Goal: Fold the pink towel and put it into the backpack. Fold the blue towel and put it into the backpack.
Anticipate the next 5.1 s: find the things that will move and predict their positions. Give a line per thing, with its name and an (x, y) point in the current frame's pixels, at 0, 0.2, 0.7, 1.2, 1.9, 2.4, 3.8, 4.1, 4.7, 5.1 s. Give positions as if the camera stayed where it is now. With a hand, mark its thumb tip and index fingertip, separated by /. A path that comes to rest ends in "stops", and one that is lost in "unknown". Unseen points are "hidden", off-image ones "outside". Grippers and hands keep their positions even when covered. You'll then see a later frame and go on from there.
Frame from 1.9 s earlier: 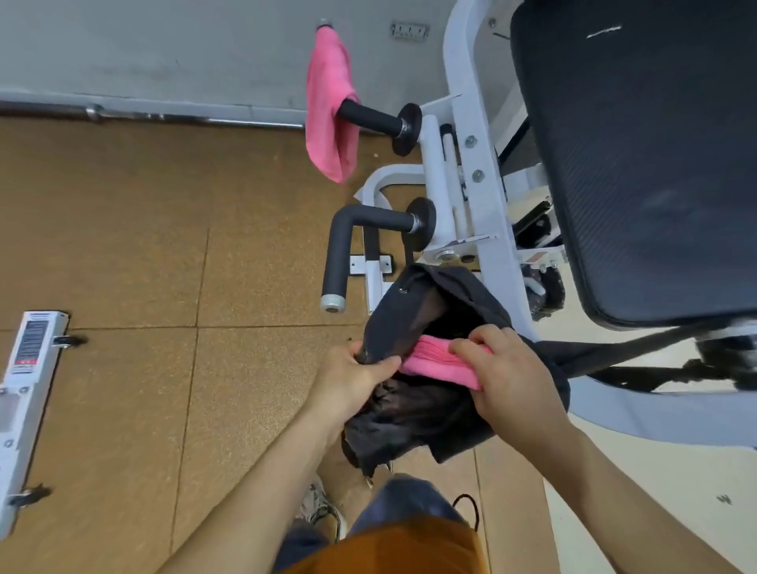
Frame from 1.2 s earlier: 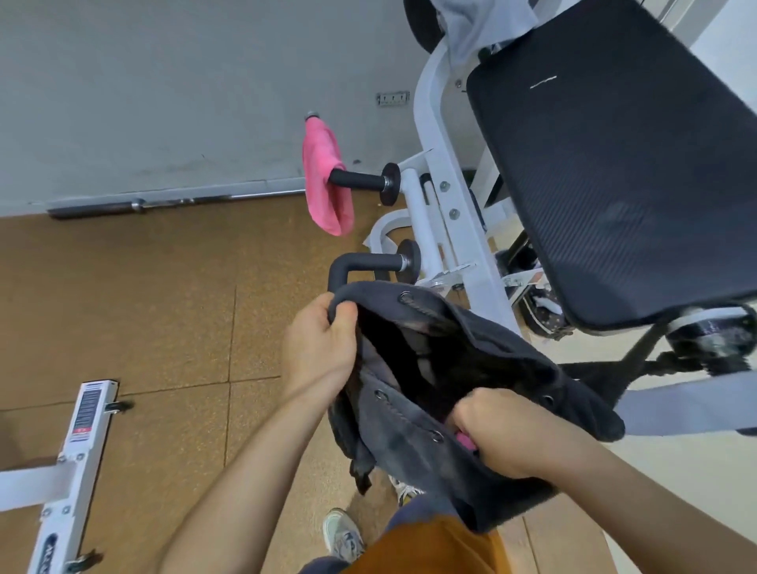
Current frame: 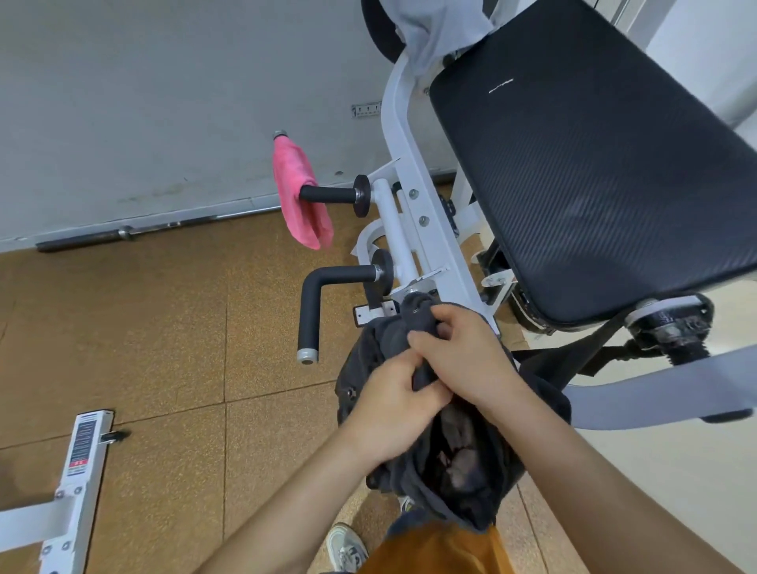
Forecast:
black backpack: (438, 426) (459, 405) (469, 372) (497, 367) (499, 362) (460, 309) (420, 323) (424, 330) (555, 458) (555, 458)
left hand: (454, 381)/(464, 371) (415, 376)/(424, 368) (387, 367)/(362, 378) (453, 362)/(433, 348) (430, 300)/(439, 295) (391, 263)/(398, 209) (388, 306)/(371, 290) (383, 319)/(366, 286) (458, 448)/(484, 428) outside
right hand: (405, 332)/(408, 328) (463, 311)/(445, 305) (561, 292)/(555, 279) (501, 272)/(503, 260) (537, 262)/(528, 268) (507, 265)/(498, 240) (434, 298)/(440, 271) (442, 292)/(451, 266) (634, 374)/(606, 365) outside

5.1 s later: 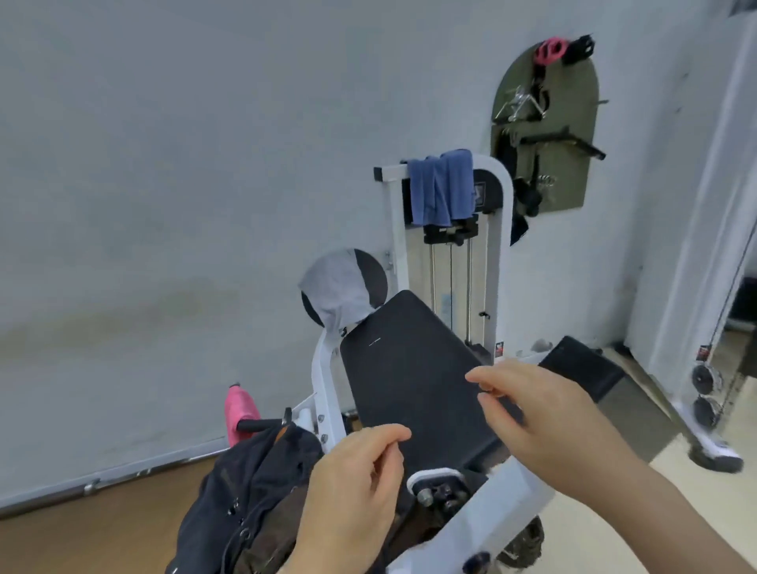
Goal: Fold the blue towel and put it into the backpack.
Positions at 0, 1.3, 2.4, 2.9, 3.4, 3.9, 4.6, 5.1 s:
blue towel: (459, 185) (459, 185) (463, 186) (494, 156) (504, 210) (510, 276) (517, 334) (427, 281)
left hand: (394, 446)/(415, 437) (527, 193)/(532, 182) (466, 166)/(471, 162) (504, 139)/(505, 146) (509, 176)/(515, 179) (485, 220)/(490, 208) (508, 298)/(511, 307) (437, 255)/(453, 269)
right hand: (482, 400)/(465, 381) (566, 191)/(556, 179) (468, 152)/(463, 151) (506, 133)/(507, 121) (523, 206)/(525, 209) (541, 255)/(534, 266) (515, 290)/(520, 287) (437, 215)/(424, 215)

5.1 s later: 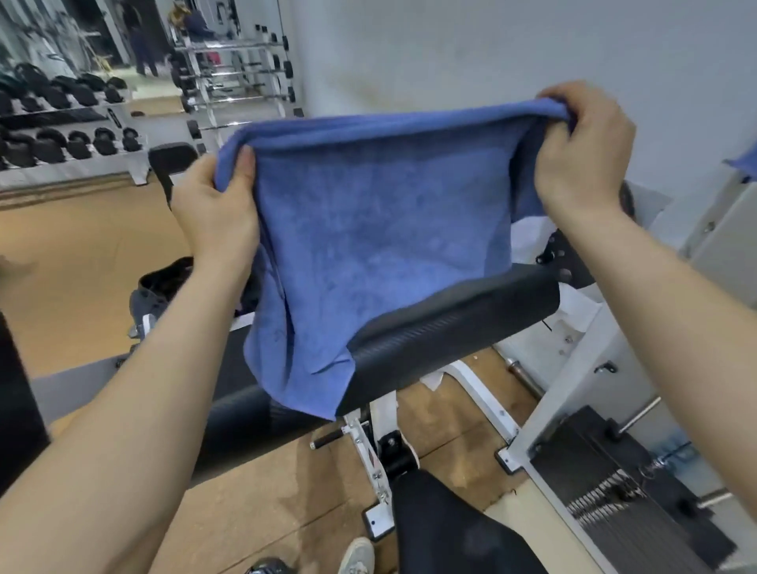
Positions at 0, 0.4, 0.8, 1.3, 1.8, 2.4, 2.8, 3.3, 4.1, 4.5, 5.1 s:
blue towel: (378, 225) (368, 274) (381, 194) (387, 273) (397, 322) (400, 309) (407, 311) (401, 313) (376, 293) (377, 304) (407, 318)
left hand: (246, 146)/(237, 185) (346, 240)/(333, 253) (325, 161)/(328, 163) (334, 322)/(345, 320) (442, 246)/(433, 262) (427, 236)/(428, 234) (443, 250)/(443, 234) (415, 274)/(407, 271) (365, 287)/(364, 284) (387, 265)/(390, 263) (437, 255)/(440, 258)
right hand: (566, 124)/(536, 105) (491, 235)/(487, 247) (497, 160)/(483, 158) (550, 256)/(527, 251) (509, 243)/(526, 247) (524, 254)/(509, 247) (511, 252)/(498, 248) (535, 259)/(530, 251) (451, 297)/(446, 291) (497, 244)/(499, 251) (529, 255)/(532, 260)

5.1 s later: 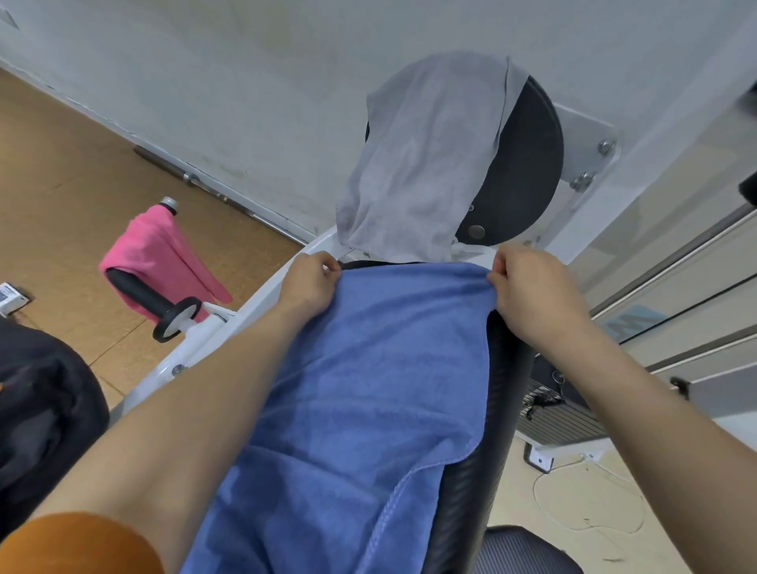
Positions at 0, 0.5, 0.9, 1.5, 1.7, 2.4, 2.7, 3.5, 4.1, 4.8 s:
blue towel: (355, 432) (315, 468) (333, 447) (338, 554) outside outside (306, 573) (356, 449) (381, 390) (378, 386)
left hand: (331, 270)/(338, 275) (310, 326)/(318, 328) (103, 572)/(124, 531) outside outside outside outside (230, 303)/(239, 298) (314, 270)/(315, 274) (341, 265)/(345, 263)
right hand: (501, 270)/(506, 276) (467, 308)/(464, 311) outside outside outside outside outside (485, 354)/(503, 370) (511, 292)/(536, 308) (511, 286)/(502, 277)

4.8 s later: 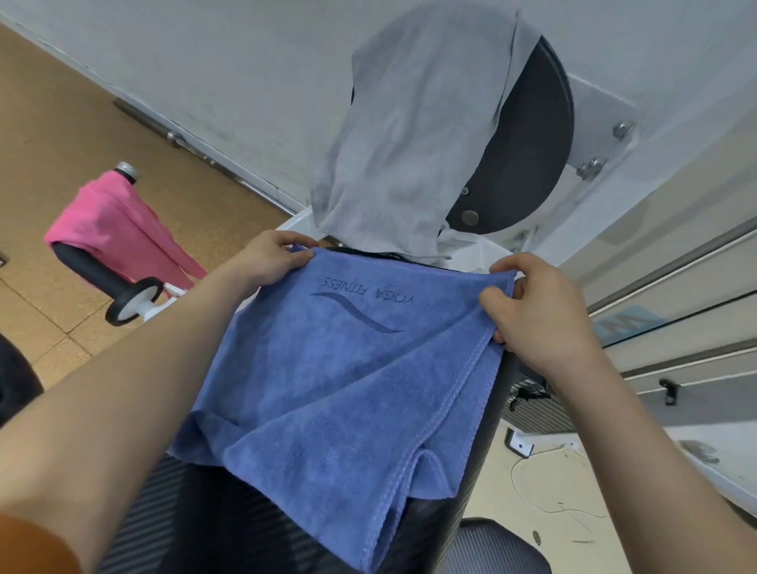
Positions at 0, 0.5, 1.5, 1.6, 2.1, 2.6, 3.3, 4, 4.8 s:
blue towel: (343, 391) (347, 383) (146, 295) (227, 363) (258, 452) (250, 417) (292, 433) (288, 444) (275, 450)
left hand: (313, 251)/(318, 249) (308, 260)/(308, 257) outside (138, 549)/(97, 512) outside outside outside outside outside
right hand: (497, 291)/(487, 280) (499, 290)/(500, 287) (423, 216)/(404, 218) (433, 265)/(418, 273) (424, 308)/(423, 313) (431, 271)/(423, 264) (466, 311)/(444, 299) (453, 344)/(421, 325) (473, 304)/(470, 308)

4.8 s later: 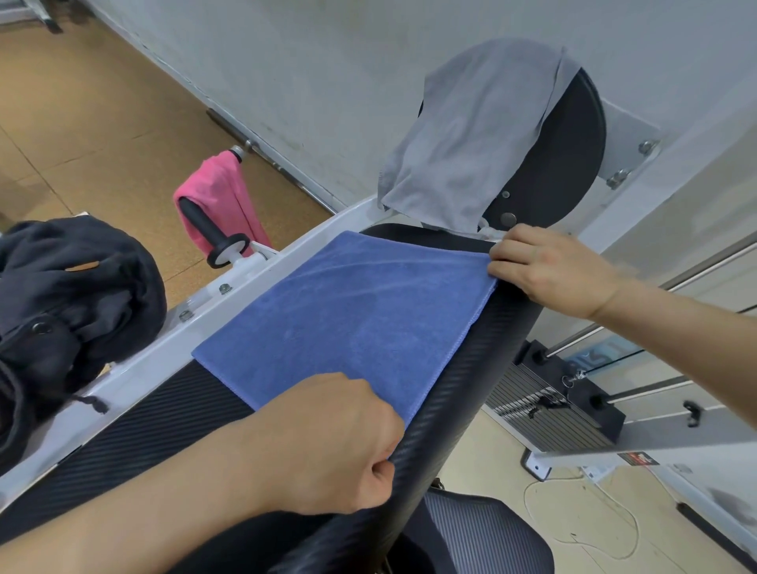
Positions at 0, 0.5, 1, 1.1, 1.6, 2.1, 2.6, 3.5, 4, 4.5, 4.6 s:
blue towel: (349, 325) (352, 325) (369, 339) (371, 340) (380, 363) (380, 350) (367, 343) (391, 338) (390, 350) (384, 353) (388, 367)
left hand: (386, 447)/(347, 437) (383, 449)/(355, 445) (404, 455)/(377, 458) (420, 459)/(395, 468) (244, 327)/(237, 330) (233, 340)/(214, 341) (227, 341)/(214, 340) (311, 412)/(319, 414) (318, 452)/(336, 449) (314, 477)/(348, 473) (315, 381)/(332, 387)
right hand: (504, 254)/(501, 264) (486, 261)/(500, 276) (504, 284)/(502, 271) (507, 283)/(514, 270) (362, 225)/(349, 224) (348, 230)/(343, 239) (347, 217)/(339, 216) (486, 219)/(475, 225) (505, 265)/(490, 264) (506, 265)/(490, 270) (486, 247)/(476, 253)

